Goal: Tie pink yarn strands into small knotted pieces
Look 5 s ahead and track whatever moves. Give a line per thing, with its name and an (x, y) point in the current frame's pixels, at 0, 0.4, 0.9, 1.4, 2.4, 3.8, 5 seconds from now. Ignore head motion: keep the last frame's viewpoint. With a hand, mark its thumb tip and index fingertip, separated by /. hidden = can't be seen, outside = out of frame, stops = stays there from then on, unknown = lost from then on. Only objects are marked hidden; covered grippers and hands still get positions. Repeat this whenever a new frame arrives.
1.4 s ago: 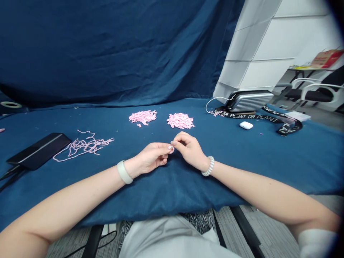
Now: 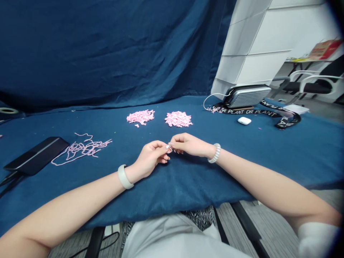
left hand: (170, 147)/(169, 149) (168, 145)/(165, 147) (169, 145)/(165, 148) (171, 148)/(166, 151) (172, 151)/(170, 153) (161, 143)/(164, 142) (169, 142)/(166, 141)
right hand: (168, 145)/(174, 151) (171, 143)/(171, 148) (170, 151)/(171, 153) (171, 148)/(170, 151) (173, 152)/(174, 154) (172, 147)/(175, 149) (170, 142)/(164, 139)

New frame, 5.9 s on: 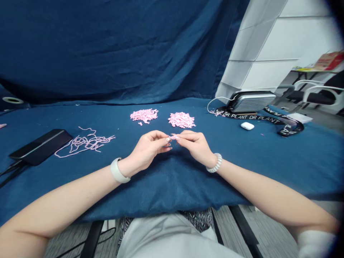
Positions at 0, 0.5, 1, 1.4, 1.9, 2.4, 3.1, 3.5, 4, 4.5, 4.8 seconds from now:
small knotted pink yarn piece: (173, 138) (173, 138) (172, 141) (171, 143) (171, 141) (171, 144) stops
left hand: (172, 139)/(169, 140) (171, 140)/(170, 137) (172, 139)/(170, 141) (173, 142)/(170, 145) (169, 138)/(171, 143) (172, 142)/(171, 146) (170, 142)/(170, 146) stops
right hand: (177, 140)/(172, 139) (176, 139)/(173, 142) (173, 141)/(172, 145) (171, 142)/(172, 147) (173, 138)/(175, 145) (173, 140)/(175, 147) (171, 141)/(176, 149) (172, 139)/(177, 148) (173, 138)/(177, 149) (174, 137)/(176, 149) (171, 144)/(175, 147)

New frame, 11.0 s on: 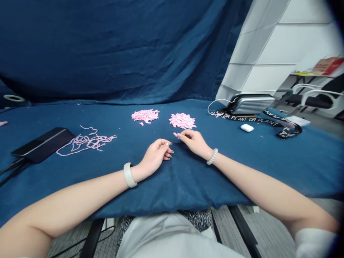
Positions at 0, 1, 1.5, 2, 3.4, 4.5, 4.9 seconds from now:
long pink yarn strand: (94, 132) (94, 132) hidden hidden (111, 20) (178, 150) (186, 142)
left hand: (169, 142)/(171, 145) (144, 133)/(142, 131) (108, 120)/(101, 122) unknown
right hand: (178, 135)/(179, 140) (137, 125)/(139, 121) (140, 124)/(137, 122) (140, 120)/(137, 115) outside/(204, 58) (187, 129)/(186, 125) (200, 123)/(201, 118)

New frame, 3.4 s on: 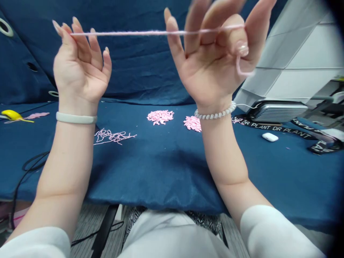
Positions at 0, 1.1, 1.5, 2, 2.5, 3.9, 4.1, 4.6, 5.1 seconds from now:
long pink yarn strand: (157, 33) (194, 151) (202, 144) (197, 146) (197, 146) (191, 151) (192, 152) (194, 155) (193, 156)
left hand: (63, 29)/(79, 23) (184, 145)/(186, 142) (193, 149)/(191, 149) (193, 149)/(193, 145) (192, 147)/(193, 144) (192, 148)/(195, 147) (193, 149)/(196, 150) (192, 144)/(190, 149) (194, 148)/(194, 153)
right hand: outside/(239, 64) (203, 132)/(203, 128) (217, 127)/(219, 122) (199, 135)/(198, 127) (199, 137)/(199, 125) (189, 146)/(186, 136) (188, 148)/(184, 140) (194, 137)/(187, 137) (190, 146)/(187, 148)

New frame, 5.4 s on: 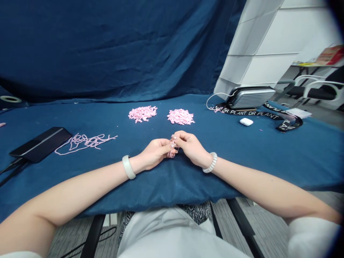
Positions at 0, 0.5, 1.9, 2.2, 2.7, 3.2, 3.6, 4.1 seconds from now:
long pink yarn strand: (173, 148) (173, 147) (174, 146) (174, 148) (173, 149) (173, 151) (164, 136) (163, 134)
left hand: (177, 145)/(175, 149) (176, 144)/(175, 149) (176, 144)/(175, 147) (174, 142)/(174, 146) (175, 143)/(175, 147) (176, 145)/(176, 152) (163, 131)/(166, 134) (164, 126)/(164, 131)
right hand: (171, 137)/(174, 144) (172, 137)/(168, 139) (174, 136)/(170, 136) (173, 145)/(166, 139) (172, 143)/(169, 144) (172, 136)/(174, 143) (166, 147)/(167, 154) (166, 154)/(164, 159)

